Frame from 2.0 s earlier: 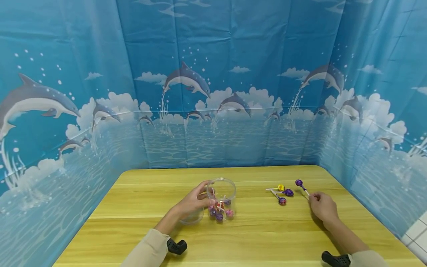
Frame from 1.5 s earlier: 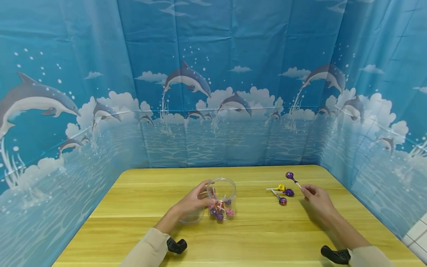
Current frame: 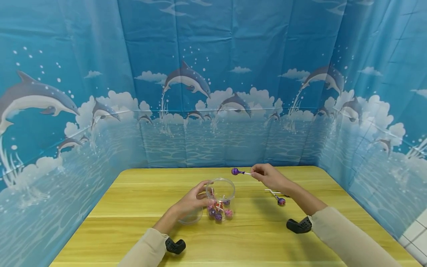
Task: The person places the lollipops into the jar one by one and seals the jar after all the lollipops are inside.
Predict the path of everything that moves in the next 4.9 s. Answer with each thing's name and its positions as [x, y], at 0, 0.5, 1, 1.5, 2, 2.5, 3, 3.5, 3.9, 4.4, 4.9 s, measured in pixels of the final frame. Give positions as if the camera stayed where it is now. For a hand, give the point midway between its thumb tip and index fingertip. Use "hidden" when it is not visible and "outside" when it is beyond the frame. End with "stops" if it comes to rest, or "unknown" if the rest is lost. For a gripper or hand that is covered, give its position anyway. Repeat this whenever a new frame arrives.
purple lollipop: [236, 171] [224, 179] [218, 187] [214, 194] hidden hidden hidden hidden hidden hidden hidden
right hand: [258, 175] [245, 176] [234, 181] [226, 184] [226, 188] [229, 184] [239, 180] [251, 179] [265, 179] [276, 185] [279, 191]

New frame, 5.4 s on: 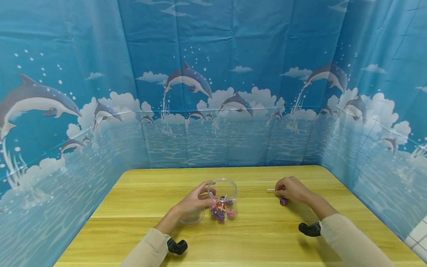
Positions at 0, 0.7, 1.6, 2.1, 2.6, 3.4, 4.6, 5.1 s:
purple lollipop: hidden [287, 193] [270, 181] [258, 177] [248, 173] [227, 185] [223, 200] hidden
right hand: [282, 192] [289, 183] [283, 172] [273, 167] [262, 162] [239, 172] [231, 188] [238, 182]

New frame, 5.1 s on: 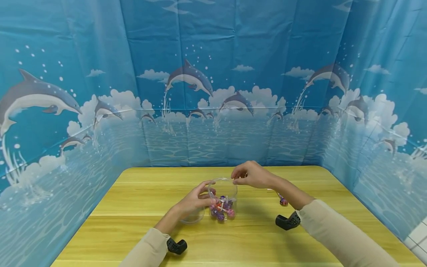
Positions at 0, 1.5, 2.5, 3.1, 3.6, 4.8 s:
yellow lollipop: [282, 189] [282, 189] hidden [284, 188] [275, 180] [256, 173]
right hand: [239, 181] [274, 181] [272, 189] [284, 180] [286, 172] [272, 166]

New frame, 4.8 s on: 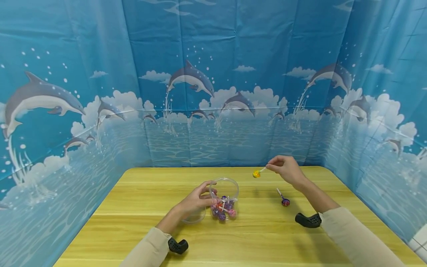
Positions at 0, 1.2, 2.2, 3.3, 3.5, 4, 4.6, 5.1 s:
yellow lollipop: [257, 174] [229, 183] [220, 194] [220, 197] stops
right hand: [273, 166] [245, 173] [229, 184] [236, 182] [243, 181] [257, 180] [278, 184] [283, 187]

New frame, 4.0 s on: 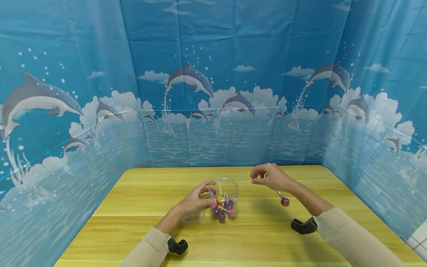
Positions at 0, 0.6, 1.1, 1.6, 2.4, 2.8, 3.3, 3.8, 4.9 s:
purple and red lollipop: [284, 201] [284, 201] [284, 201] [284, 200] [295, 197] [280, 187] [274, 181] [269, 175] [240, 172]
right hand: [257, 180] [277, 183] [283, 187] [283, 189] [288, 184] [288, 180] [287, 176] [285, 171] [258, 167]

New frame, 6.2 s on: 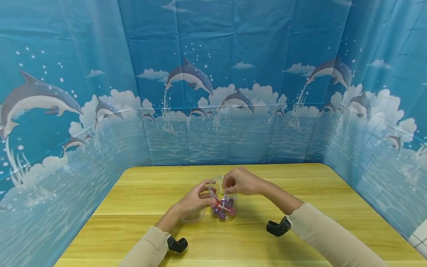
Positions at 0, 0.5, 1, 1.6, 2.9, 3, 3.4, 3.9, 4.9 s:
clear round jar lid: [193, 214] [193, 214] [193, 214] [193, 214] [192, 210] [192, 210] [194, 204] [193, 191] [202, 176]
left hand: [222, 190] [222, 190] [222, 191] [222, 191] [196, 209] [196, 208] [197, 203] [198, 190] [211, 172]
right hand: [231, 191] [234, 182] [242, 180] [234, 189] stops

